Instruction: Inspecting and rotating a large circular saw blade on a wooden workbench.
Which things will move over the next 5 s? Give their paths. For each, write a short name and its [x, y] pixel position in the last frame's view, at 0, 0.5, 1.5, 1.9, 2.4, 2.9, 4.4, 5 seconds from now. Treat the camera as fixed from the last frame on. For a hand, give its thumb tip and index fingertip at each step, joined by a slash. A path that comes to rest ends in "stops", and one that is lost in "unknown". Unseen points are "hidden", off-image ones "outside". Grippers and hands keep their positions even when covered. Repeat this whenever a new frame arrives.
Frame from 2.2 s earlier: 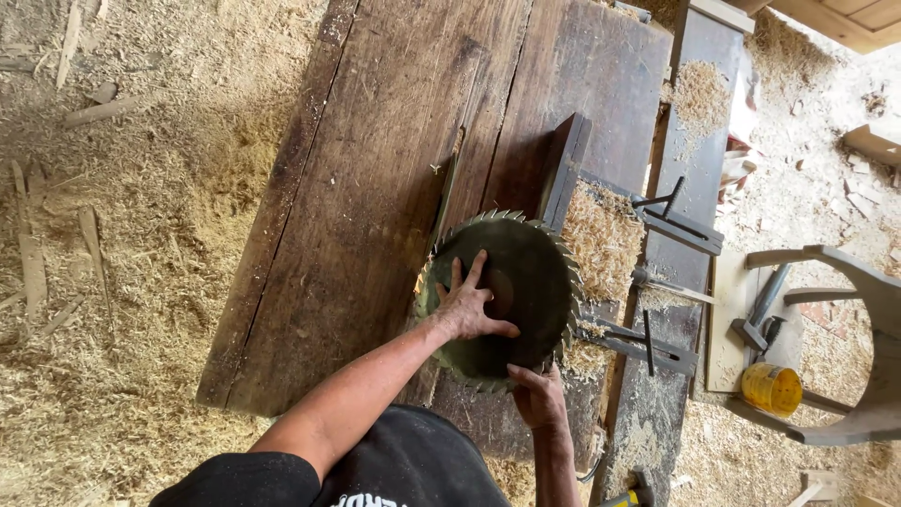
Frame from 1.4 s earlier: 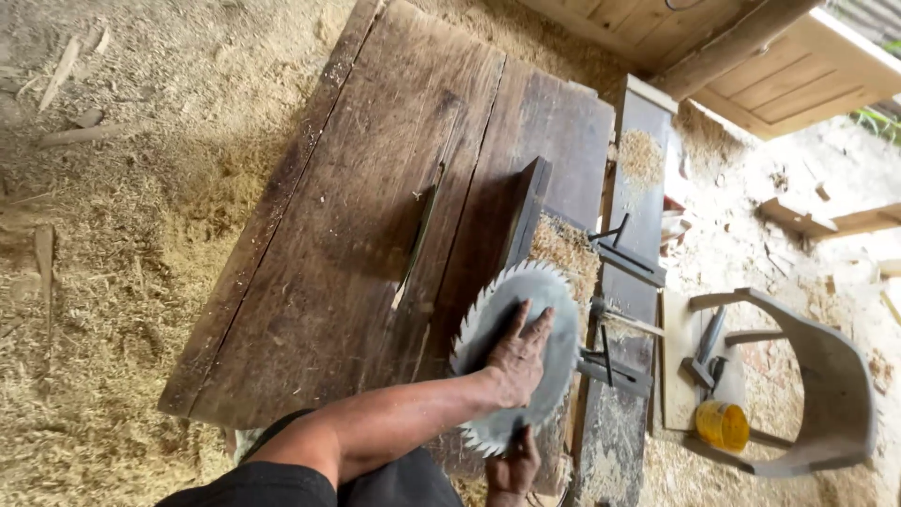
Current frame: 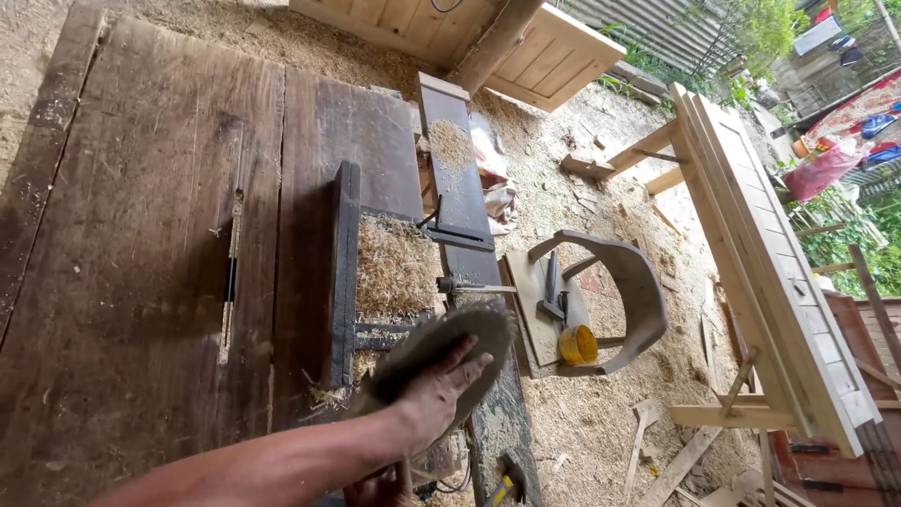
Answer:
large circular saw blade: [429, 383] [408, 403] [419, 420] [426, 423] [419, 418] [410, 416] [423, 408] [409, 412]
left hand: [401, 402]/[431, 387] [409, 446]/[423, 396] [429, 441]/[442, 422] [413, 445]/[448, 415] [425, 438]/[439, 418] [421, 430]/[423, 417] [419, 430]/[427, 418] [437, 435]/[465, 406]

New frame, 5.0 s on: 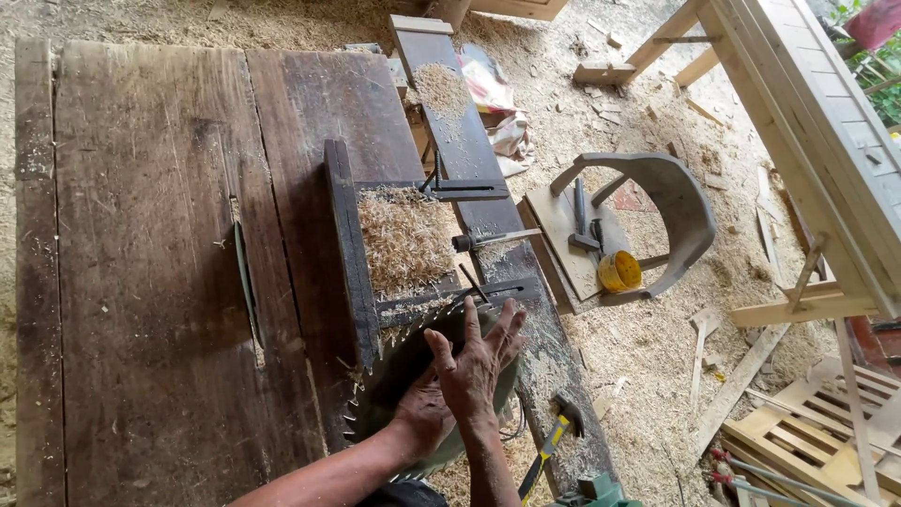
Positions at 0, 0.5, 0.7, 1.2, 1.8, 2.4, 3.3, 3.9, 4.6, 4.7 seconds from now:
large circular saw blade: [434, 387] [429, 386] [423, 388] [411, 388] [409, 384] [406, 381] [414, 384] [407, 384] stops
left hand: [467, 402]/[488, 368] [451, 409]/[456, 388] [430, 411]/[428, 400] [425, 433]/[413, 400] [426, 428]/[413, 396] [428, 428]/[411, 396] [430, 433]/[411, 401] [423, 428]/[410, 394] stops
right hand: [431, 333]/[471, 298] [449, 327]/[474, 301] [496, 322]/[516, 308] [476, 315]/[486, 301] [461, 318]/[485, 301] [509, 325]/[516, 315] [509, 323]/[505, 335] [496, 315]/[490, 325] [510, 308]/[499, 317] [536, 315]/[521, 323]

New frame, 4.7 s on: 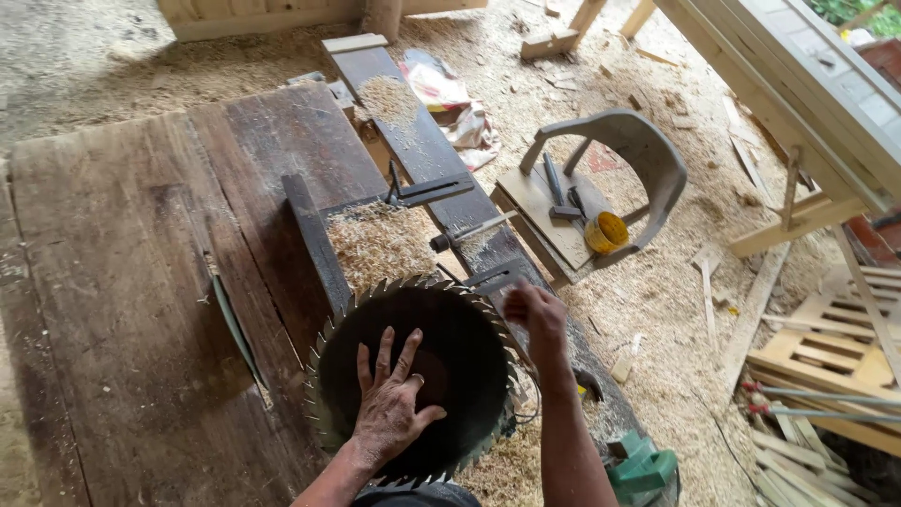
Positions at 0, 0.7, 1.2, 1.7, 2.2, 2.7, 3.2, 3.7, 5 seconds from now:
large circular saw blade: [412, 380] [401, 335] [436, 345] [437, 330] [433, 329] [434, 325] [420, 320] [426, 318] [401, 356]
left hand: [442, 414]/[418, 390] [423, 363]/[400, 357] [444, 361]/[448, 342] [433, 367]/[448, 334] [417, 362]/[441, 329] [423, 381]/[442, 342] [419, 360]/[434, 319] [424, 344]/[437, 308] [435, 369]/[404, 365]
right hand: [524, 284]/[512, 295] [459, 371]/[443, 372] [452, 404]/[427, 405] [450, 411]/[426, 423] [438, 418]/[440, 440] [452, 414]/[434, 434] [497, 464]/[484, 480] unknown

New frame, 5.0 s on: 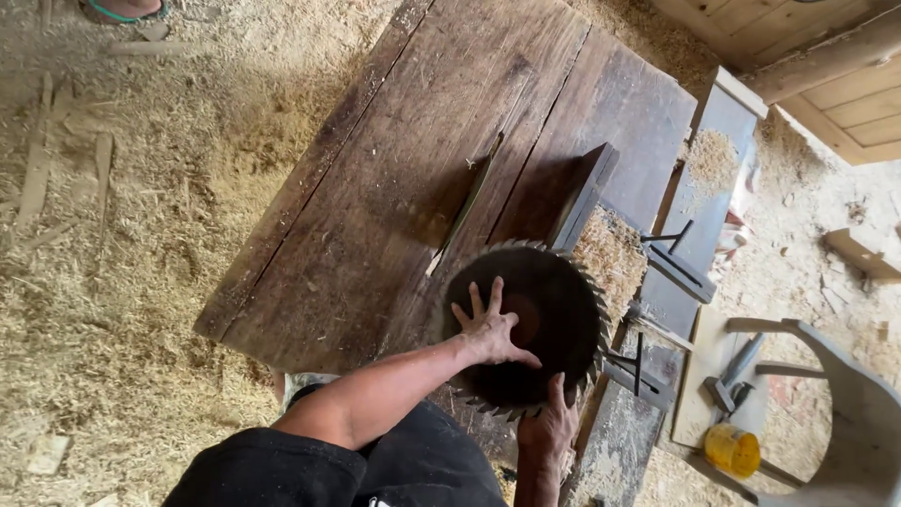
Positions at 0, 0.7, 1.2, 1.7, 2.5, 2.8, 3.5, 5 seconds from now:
large circular saw blade: [520, 328] [499, 305] stops
left hand: [537, 368]/[509, 334] [514, 340]/[493, 305] [515, 337]/[489, 304] [514, 335]/[487, 304] [513, 337]/[486, 305] [515, 332]/[488, 303] [519, 333]/[489, 306] [520, 327]/[481, 307]
right hand: [545, 389]/[558, 369] [538, 345]/[531, 342] [539, 339]/[532, 335] [538, 336]/[533, 336] [533, 343]/[528, 338] [538, 331]/[530, 335] [541, 332]/[533, 334] [535, 331]/[551, 324]

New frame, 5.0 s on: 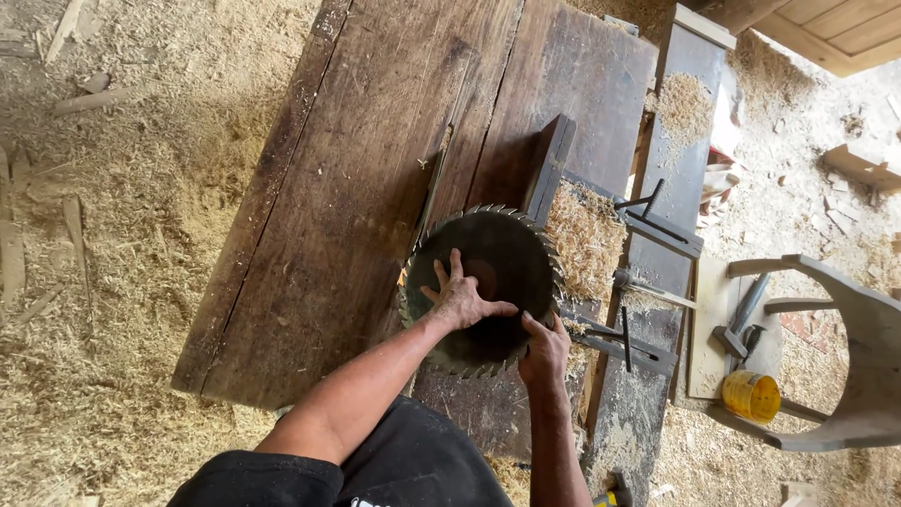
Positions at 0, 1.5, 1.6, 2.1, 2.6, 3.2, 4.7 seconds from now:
large circular saw blade: [481, 290] [481, 288] [480, 290] [482, 290] [495, 302] [485, 299] [475, 288]
left hand: [511, 313]/[472, 297] [513, 313]/[470, 298] [514, 312]/[471, 298] [515, 310]/[471, 298] [529, 322]/[483, 303] [521, 324]/[477, 296] [506, 306]/[469, 294]
right hand: [527, 313]/[545, 303] [528, 313]/[546, 303] [529, 311]/[545, 301] [530, 307]/[542, 294] [545, 320]/[551, 307] [522, 344]/[526, 329] [515, 323]/[519, 309]

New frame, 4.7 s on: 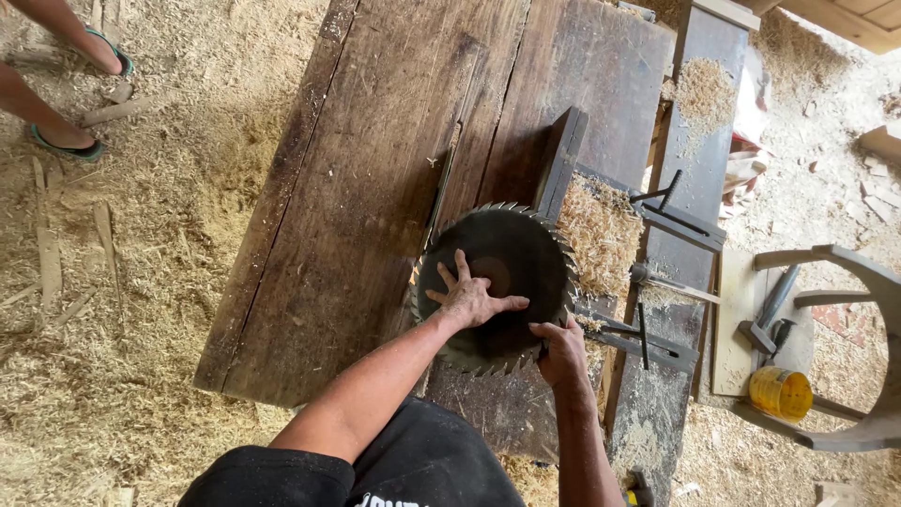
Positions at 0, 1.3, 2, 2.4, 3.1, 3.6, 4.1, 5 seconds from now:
large circular saw blade: [493, 289] [493, 290] [490, 292] [494, 292] [494, 291] [504, 304] [501, 295] [495, 288]
left hand: [524, 307]/[487, 294] [523, 308]/[485, 294] [523, 311]/[483, 296] [524, 310]/[486, 298] [525, 306]/[485, 295] [544, 326]/[496, 303] [535, 325]/[491, 295] [528, 318]/[487, 290]
right hand: [534, 324]/[538, 310] [533, 326]/[537, 312] [533, 328]/[538, 311] [533, 329]/[537, 313] [537, 323]/[541, 307] [565, 322]/[559, 316] [540, 334]/[544, 319] [533, 328]/[537, 312]

